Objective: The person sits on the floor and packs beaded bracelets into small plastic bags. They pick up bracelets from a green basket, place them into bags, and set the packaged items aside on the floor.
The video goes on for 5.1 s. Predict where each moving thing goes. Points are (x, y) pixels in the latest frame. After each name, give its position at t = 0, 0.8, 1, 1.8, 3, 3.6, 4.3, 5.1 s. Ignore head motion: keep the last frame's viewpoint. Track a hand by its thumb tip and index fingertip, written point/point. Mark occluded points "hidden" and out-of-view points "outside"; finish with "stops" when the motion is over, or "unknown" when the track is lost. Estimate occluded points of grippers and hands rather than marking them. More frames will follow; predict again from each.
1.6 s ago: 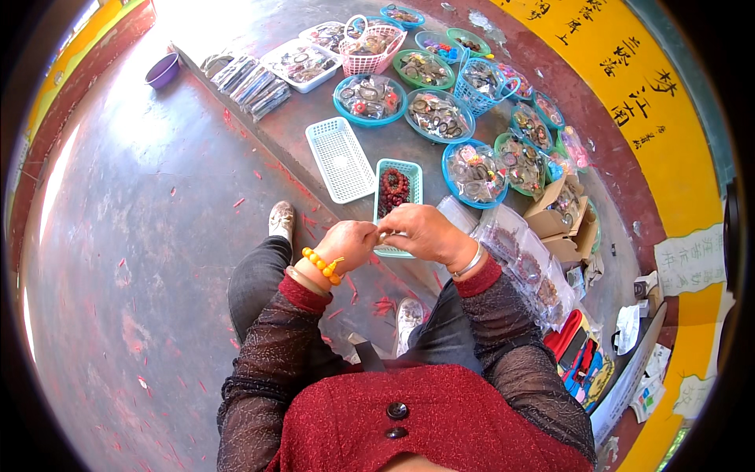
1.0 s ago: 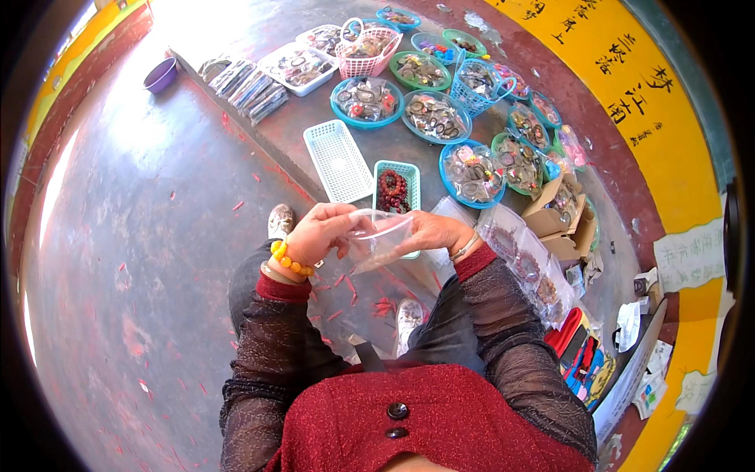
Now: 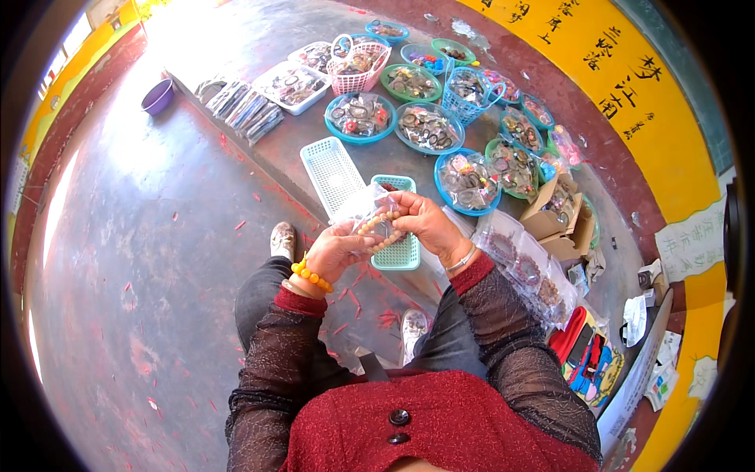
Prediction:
tan bead bracelet: (380, 230) (379, 233) (427, 232) (528, 269) stops
clear plastic zip bag: (368, 216) (372, 218) (431, 218) (530, 262) (536, 265) stops
clear plastic zip bag: hidden hidden hidden hidden hidden (442, 238) (451, 240) (384, 261)
left hand: (367, 237)/(375, 226) (363, 228)/(369, 217) (371, 234)/(376, 232) (371, 238)/(375, 240) (368, 241)/(370, 244) (366, 244)/(370, 248) (377, 229)/(390, 244) (380, 256)/(390, 251)
right hand: (395, 224)/(379, 199) (386, 221)/(380, 212) (431, 221)/(424, 213) (540, 268)/(536, 266) (442, 270)/(448, 258) (439, 259)/(439, 259) (457, 246)/(454, 242) (404, 252)/(395, 232)

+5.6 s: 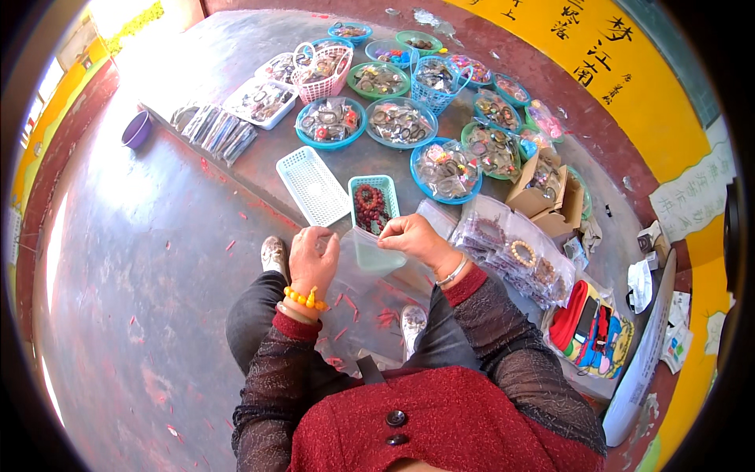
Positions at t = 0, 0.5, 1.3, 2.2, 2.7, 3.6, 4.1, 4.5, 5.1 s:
clear plastic zip bag: (368, 260) (357, 257) (351, 243) (360, 252) (349, 262) (362, 281) (365, 293) (372, 298) (361, 312)
orange bead bracelet: (368, 196) (368, 196) (368, 196) (368, 196) (368, 196) (368, 196) (366, 198) (375, 172) (373, 234)
left hand: (337, 241)/(332, 236) (351, 250)/(356, 254) (355, 254)/(359, 254) (349, 253)/(353, 254) (344, 258)/(342, 246) (344, 269)/(345, 267) (348, 274)/(349, 275) (356, 271)/(353, 271) (369, 249)/(369, 247)
right hand: (380, 244)/(379, 243) (361, 252)/(358, 252) (362, 258)/(363, 258) (370, 240)/(372, 237) (361, 262)/(363, 259) (363, 220)/(361, 220) (372, 206)/(371, 202) (387, 156)/(379, 162) (388, 214)/(377, 232)

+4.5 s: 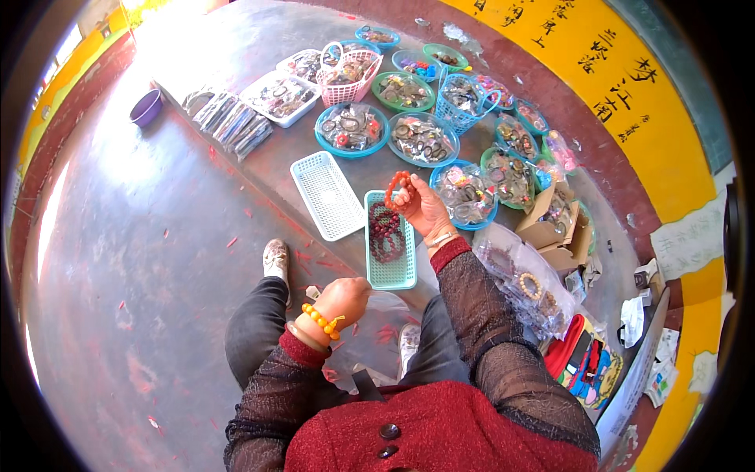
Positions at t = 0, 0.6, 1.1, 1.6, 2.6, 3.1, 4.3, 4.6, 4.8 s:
clear plastic zip bag: (383, 321) (373, 336) (387, 322) (367, 321) (395, 376) (393, 345) (378, 355) (374, 357) (367, 342)
orange bead bracelet: (399, 191) (396, 261) (406, 287) (391, 279) (447, 339) (441, 287) (411, 291) (403, 298) (404, 289)
left hand: (370, 292)/(366, 291) (390, 274)/(388, 270) (388, 270)/(393, 265) (371, 266)/(374, 262) (410, 321)/(424, 316) (414, 302)/(420, 286) (411, 301)/(410, 287) (398, 310)/(400, 294) (389, 303)/(392, 292)
right hand: (414, 177)/(404, 182) (414, 240)/(400, 258) (419, 279)/(401, 284) (411, 282)/(400, 281) (369, 381)/(314, 336) (424, 213)/(408, 210) (372, 280)/(376, 268) (375, 288)/(377, 278) (373, 298)/(371, 274)

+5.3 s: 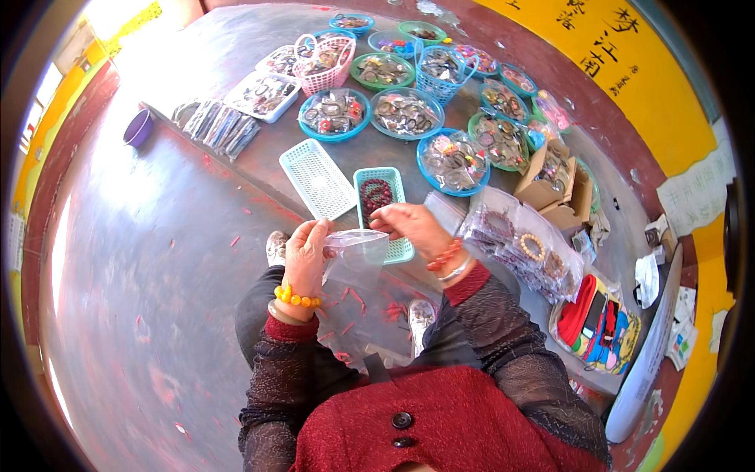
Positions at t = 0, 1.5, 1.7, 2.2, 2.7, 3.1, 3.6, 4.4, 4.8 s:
clear plastic zip bag: (354, 250) (361, 274) (363, 265) (363, 258) (373, 257) (377, 259) (373, 267) (368, 243) (369, 204)
orange bead bracelet: (445, 255) (430, 234) (412, 224) (411, 225) (468, 248) (467, 259) (450, 266) (454, 250) (447, 253)
dark red bead bracelet: hidden hidden (378, 222) (380, 217) (375, 223) (383, 233) (375, 248) (365, 260) (372, 238)
left hand: (323, 222)/(333, 224) (338, 261)/(340, 258) (343, 257)/(340, 257) (343, 250)/(341, 255) (356, 249)/(354, 252) (362, 250)/(362, 248) (360, 249)/(360, 248) (330, 231)/(344, 229) (338, 225)/(352, 221)
right hand: (383, 215)/(373, 220) (372, 225)/(372, 225) (382, 209)/(386, 205) (384, 209)/(384, 206) (395, 216)/(386, 204) (397, 230)/(386, 217) (383, 249)/(376, 240) (391, 261)/(371, 241) (383, 228)/(371, 223)

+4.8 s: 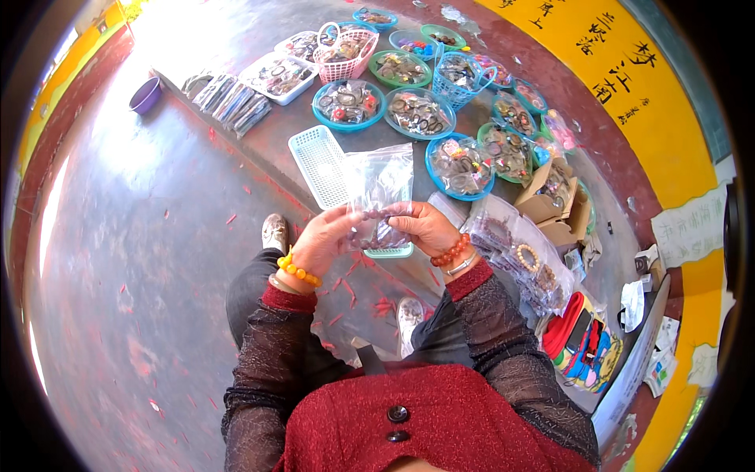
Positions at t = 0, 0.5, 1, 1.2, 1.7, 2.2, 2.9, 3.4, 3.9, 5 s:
clear plastic zip bag: (380, 195) (375, 213) (471, 192) (501, 205) (500, 225) stops
orange bead bracelet: (452, 251) (440, 257) (513, 258) (533, 253) (524, 251) (523, 255) hidden hidden (481, 264) (465, 247)
dark red bead bracelet: (379, 229) (373, 228) (471, 213) (502, 221) (497, 231) stops
clear plastic zip bag: hidden hidden hidden hidden hidden hidden (435, 224) (435, 225) (442, 227) (374, 238)
left hand: (348, 211)/(361, 209) (352, 222)/(358, 220) (360, 217)/(367, 224) (361, 222)/(367, 227) (367, 227)/(370, 233) (368, 232)/(370, 236) (365, 241)/(366, 244) (364, 241)/(364, 244) (371, 238)/(371, 243) (365, 227)/(372, 224)
right hand: (392, 220)/(380, 214) (385, 216)/(375, 212) (478, 204)/(472, 198) (510, 211)/(507, 208) (508, 233)/(513, 231) (517, 232)/(521, 224) (423, 260)/(429, 244) (437, 245)/(437, 243) (459, 227)/(460, 225) (396, 219)/(392, 198)

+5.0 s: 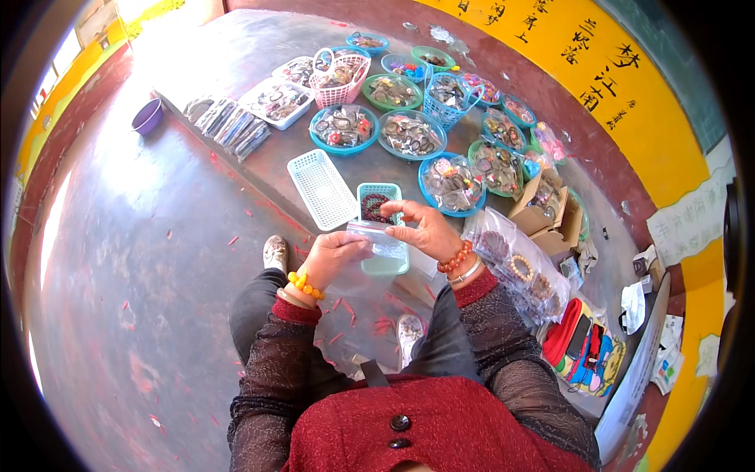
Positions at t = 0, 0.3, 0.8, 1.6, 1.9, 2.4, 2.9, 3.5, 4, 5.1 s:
orange bead bracelet: (455, 257) (449, 260) (445, 263) (446, 263) (449, 261) (449, 262) (449, 261) (447, 264) (432, 280) (399, 232)
clear plastic zip bag: (369, 254) (367, 260) (376, 253) (378, 262) (376, 266) (378, 268) (377, 267) (374, 275) (365, 269) (363, 266)
left hand: (361, 243)/(367, 240) (366, 249)/(369, 244) (358, 240)/(353, 221) (364, 252)/(366, 250) (363, 251)/(366, 249) (365, 257)/(367, 255) (363, 257)/(366, 254) (365, 260)/(368, 255) (358, 269)/(363, 261) (342, 263)/(343, 263)
right hand: (389, 234)/(385, 215) (386, 240)/(381, 238) (383, 241)/(384, 239) (381, 245)/(379, 245) (384, 247)/(379, 245) (384, 255)/(380, 252) (386, 256)/(381, 256) (384, 262)/(381, 258) (372, 272)/(377, 266) (375, 230)/(372, 216)

